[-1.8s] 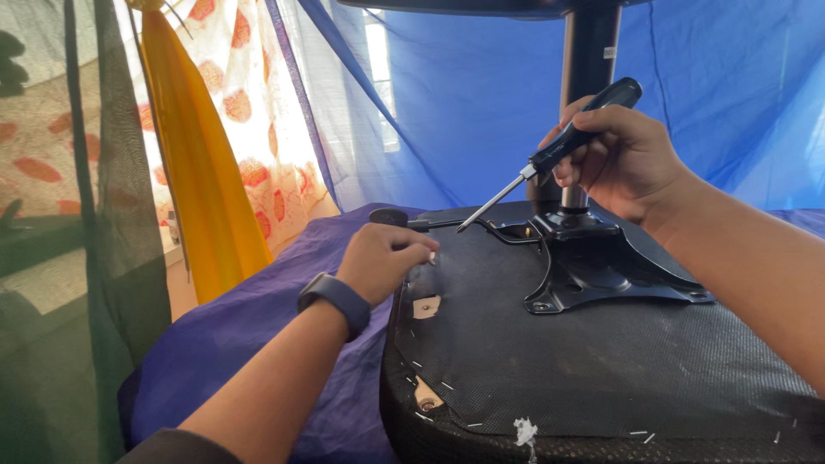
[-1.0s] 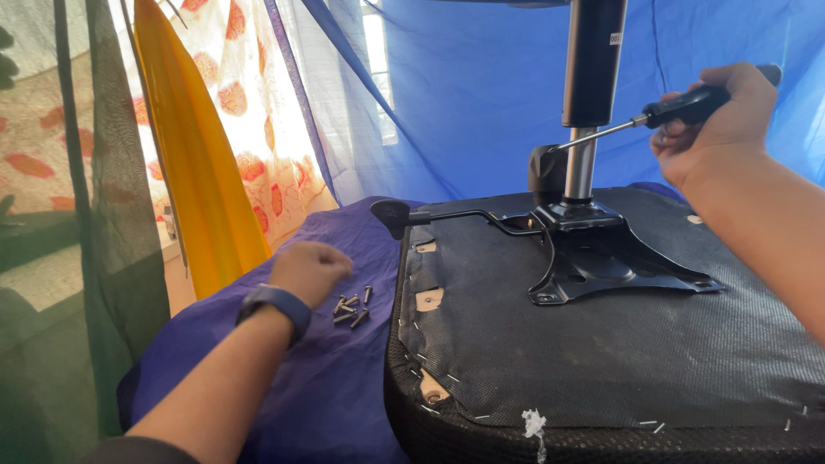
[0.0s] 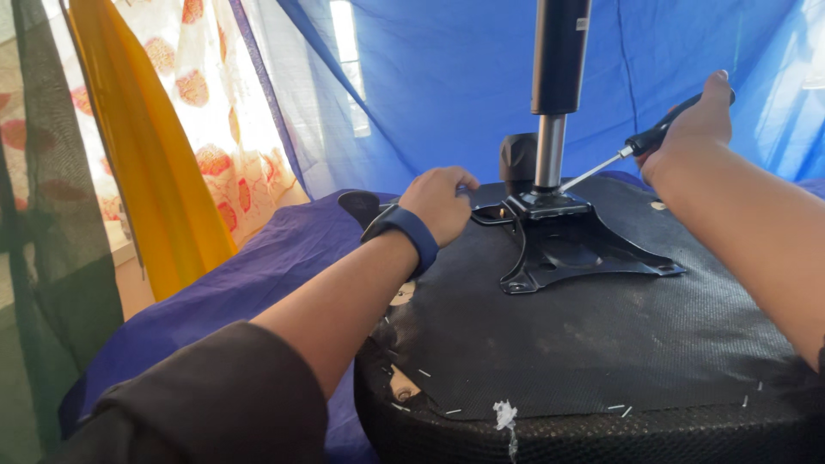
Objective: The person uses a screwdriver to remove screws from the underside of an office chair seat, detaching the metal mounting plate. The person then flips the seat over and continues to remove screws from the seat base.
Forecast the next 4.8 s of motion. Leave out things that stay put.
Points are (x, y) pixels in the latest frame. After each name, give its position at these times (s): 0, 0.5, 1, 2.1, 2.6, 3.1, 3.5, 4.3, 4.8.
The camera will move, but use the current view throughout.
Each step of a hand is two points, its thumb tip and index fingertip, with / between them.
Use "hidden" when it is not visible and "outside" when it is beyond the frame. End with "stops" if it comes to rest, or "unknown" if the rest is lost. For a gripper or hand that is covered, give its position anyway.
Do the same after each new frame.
black-handled screwdriver: (648, 139) (646, 136) (636, 135) (527, 110) (503, 133) stops
left hand: (468, 194)/(475, 182) (493, 205)/(478, 215) (485, 204)/(470, 217) (469, 198)/(445, 222) stops
right hand: (731, 77)/(689, 107) (748, 77)/(687, 113) (711, 86)/(674, 115) (552, 84)/(563, 66) (528, 109)/(525, 80) (513, 116)/(513, 90) (510, 119)/(510, 85) (508, 120)/(506, 86) (518, 113)/(517, 78)

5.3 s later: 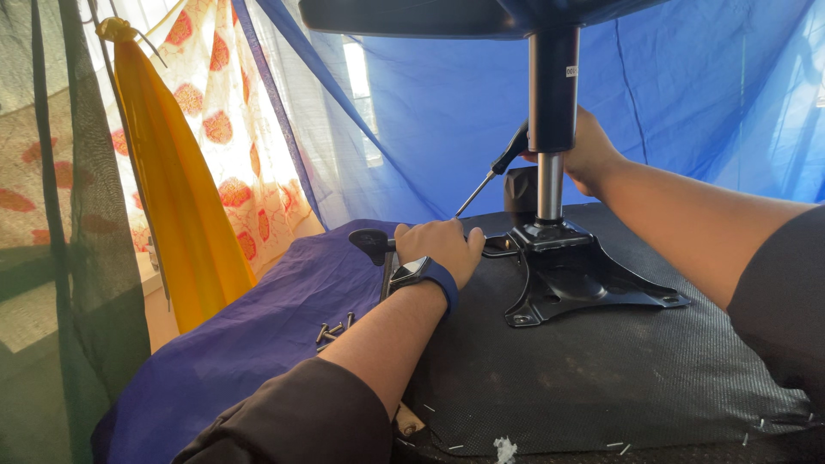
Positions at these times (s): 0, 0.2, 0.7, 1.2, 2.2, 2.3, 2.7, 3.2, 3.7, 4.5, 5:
black-handled screwdriver: (507, 159) (509, 152) (519, 135) (580, 95) (697, 87) (710, 90) (762, 122) (788, 123) (689, 112) (459, 134) (400, 168)
short silver screw: hidden (458, 215) (459, 195) (483, 168) (586, 147) (598, 151) (631, 186) (634, 184) (545, 168) (351, 204) (302, 246)
left hand: (476, 229)/(455, 254) (476, 229)/(454, 250) (476, 229)/(455, 252) (477, 230)/(455, 251) (473, 229)/(451, 251) (473, 229)/(451, 251) (475, 227)/(451, 248) (474, 227)/(451, 249) (477, 222)/(465, 232) (310, 228)/(312, 236) (307, 264)/(301, 249)
right hand: (528, 135)/(530, 127) (528, 132)/(535, 118) (547, 112)/(558, 84) (603, 83)/(613, 54) (768, 60)/(789, 23) (784, 61)/(806, 25) outside outside (803, 73)/(803, 62) (522, 97)/(527, 90) (453, 132)/(458, 119)

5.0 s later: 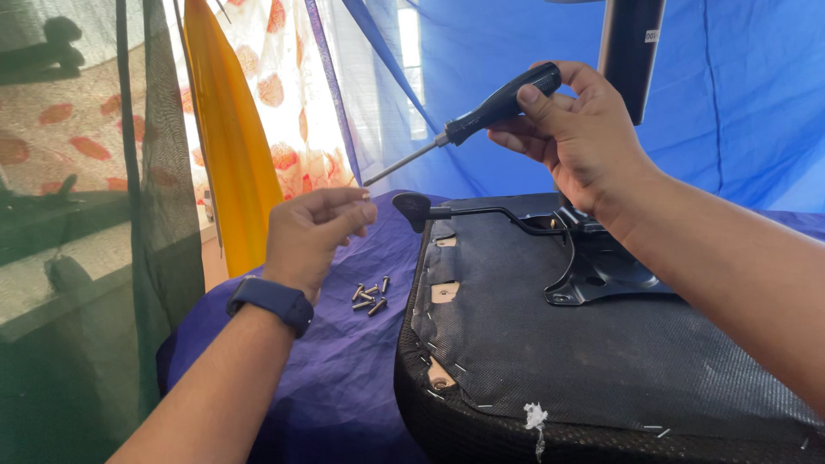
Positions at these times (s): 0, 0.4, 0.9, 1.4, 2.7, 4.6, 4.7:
black-handled screwdriver: (467, 125) (493, 126) (541, 142) (556, 187) (546, 259) hidden (575, 248)
chair base with column and mounting plate: (606, 174) (606, 174) (606, 174) (606, 174) (654, 146) outside outside
short silver screw: (365, 197) (362, 283) hidden hidden hidden hidden hidden
left hand: (369, 213)/(363, 201) (363, 282)/(358, 274) (398, 197)/(386, 202) (556, 205)/(556, 205) (531, 273)/(527, 268) unknown
right hand: (526, 89)/(531, 77) (554, 85)/(558, 73) (598, 78)/(601, 81) (631, 105)/(620, 134) (621, 124)/(640, 118) outside outside

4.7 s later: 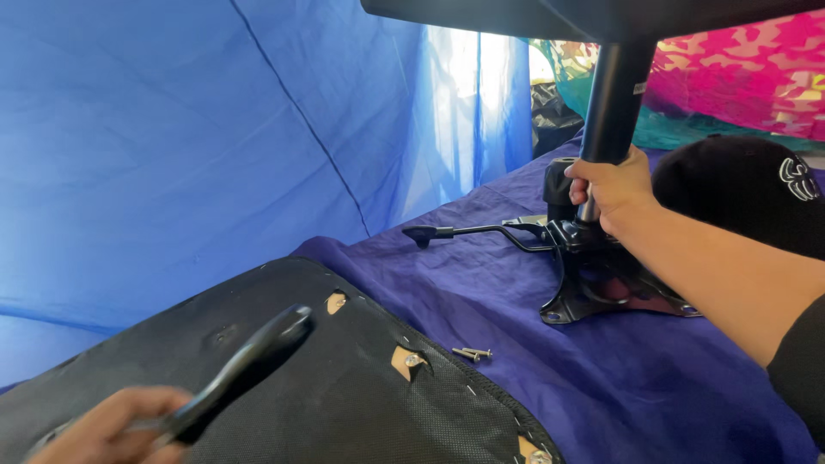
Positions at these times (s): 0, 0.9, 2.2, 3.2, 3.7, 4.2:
black-handled screwdriver: (193, 415) (380, 238) outside outside outside (4, 399)
chair base with column and mounting plate: (597, 191) (580, 199) hidden hidden hidden hidden
black chair seat cushion: (258, 393) (258, 393) (258, 393) (232, 443) outside outside
left hand: (188, 441)/(187, 422) (382, 250)/(372, 240) outside outside outside outside
right hand: (569, 170)/(589, 162) (552, 177)/(568, 167) (445, 280)/(459, 277) (395, 276)/(423, 294) (386, 343)/(415, 354) (300, 357)/(309, 321)

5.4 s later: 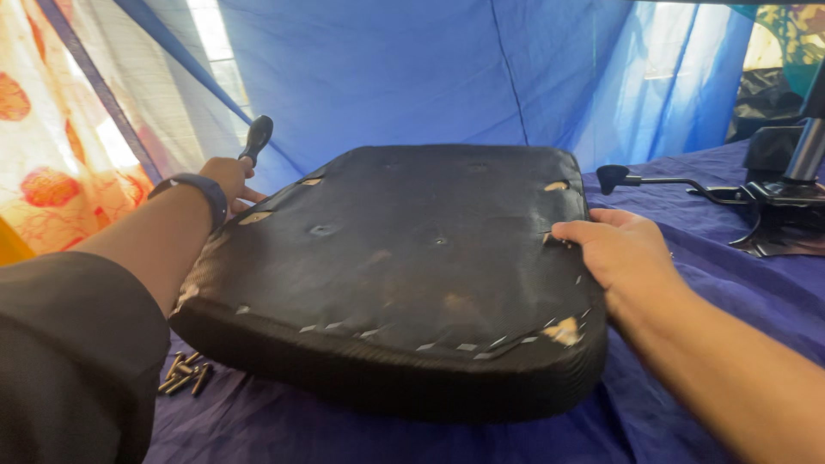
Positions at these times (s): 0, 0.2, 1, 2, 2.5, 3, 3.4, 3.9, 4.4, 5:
black-handled screwdriver: (247, 159) (257, 165) (220, 231) (211, 190) (228, 231) (216, 218) (190, 184) (213, 204) (221, 224) (235, 224)
black chair seat cushion: (412, 258) (408, 260) (411, 272) (411, 274) (436, 278) (426, 272) (418, 265) (442, 283) (461, 287) (460, 283)
left hand: (246, 159)/(253, 173) (260, 173)/(264, 184) (217, 229)/(221, 250) (209, 190)/(220, 204) (220, 237)/(233, 251) (229, 241)/(223, 243) (188, 190)/(203, 195) (210, 206)/(221, 216) (217, 227)/(233, 238) (229, 224)/(243, 245)
right hand: (559, 232)/(568, 218) (560, 235)/(592, 214) (557, 213)/(571, 265) (544, 281)/(560, 299) (580, 191)/(603, 189) (580, 200)/(601, 188) (611, 203)/(619, 189) (655, 249)/(663, 231) (637, 259)/(626, 253) (654, 254)/(647, 242)

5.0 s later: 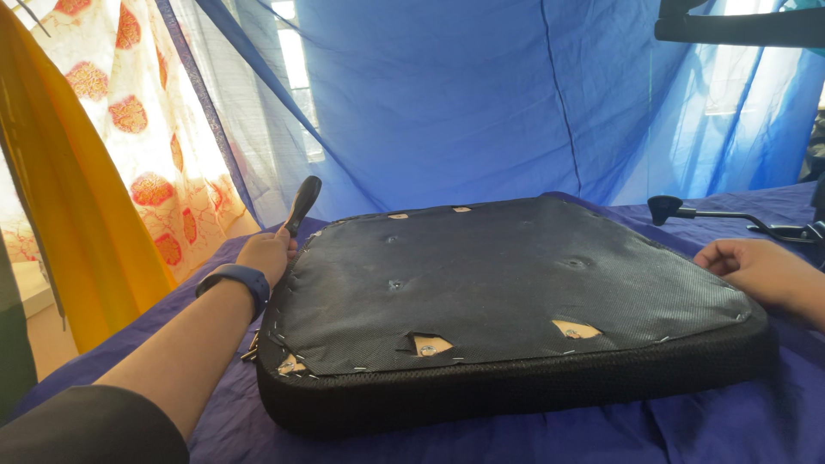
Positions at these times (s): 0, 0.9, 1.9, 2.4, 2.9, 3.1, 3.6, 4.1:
black-handled screwdriver: (290, 227) (336, 230) (336, 232) (334, 237) (330, 235) (329, 235) (328, 230) (321, 228)
long silver screws: hidden hidden (766, 231) (736, 221) (705, 211) (692, 207) (736, 226) (785, 248)
left hand: (285, 227)/(295, 246) (329, 229)/(326, 251) (330, 230)/(326, 252) (330, 233)/(324, 254) (324, 233)/(319, 252) (323, 234)/(319, 252) (322, 227)/(320, 249) (314, 227)/(316, 250)
right hand: (705, 283)/(698, 269) (715, 264)/(704, 257) (752, 221)/(738, 220) (645, 244)/(632, 230) (650, 231)/(649, 225) (678, 206)/(673, 210) (757, 274)/(774, 272) (771, 221)/(768, 243)

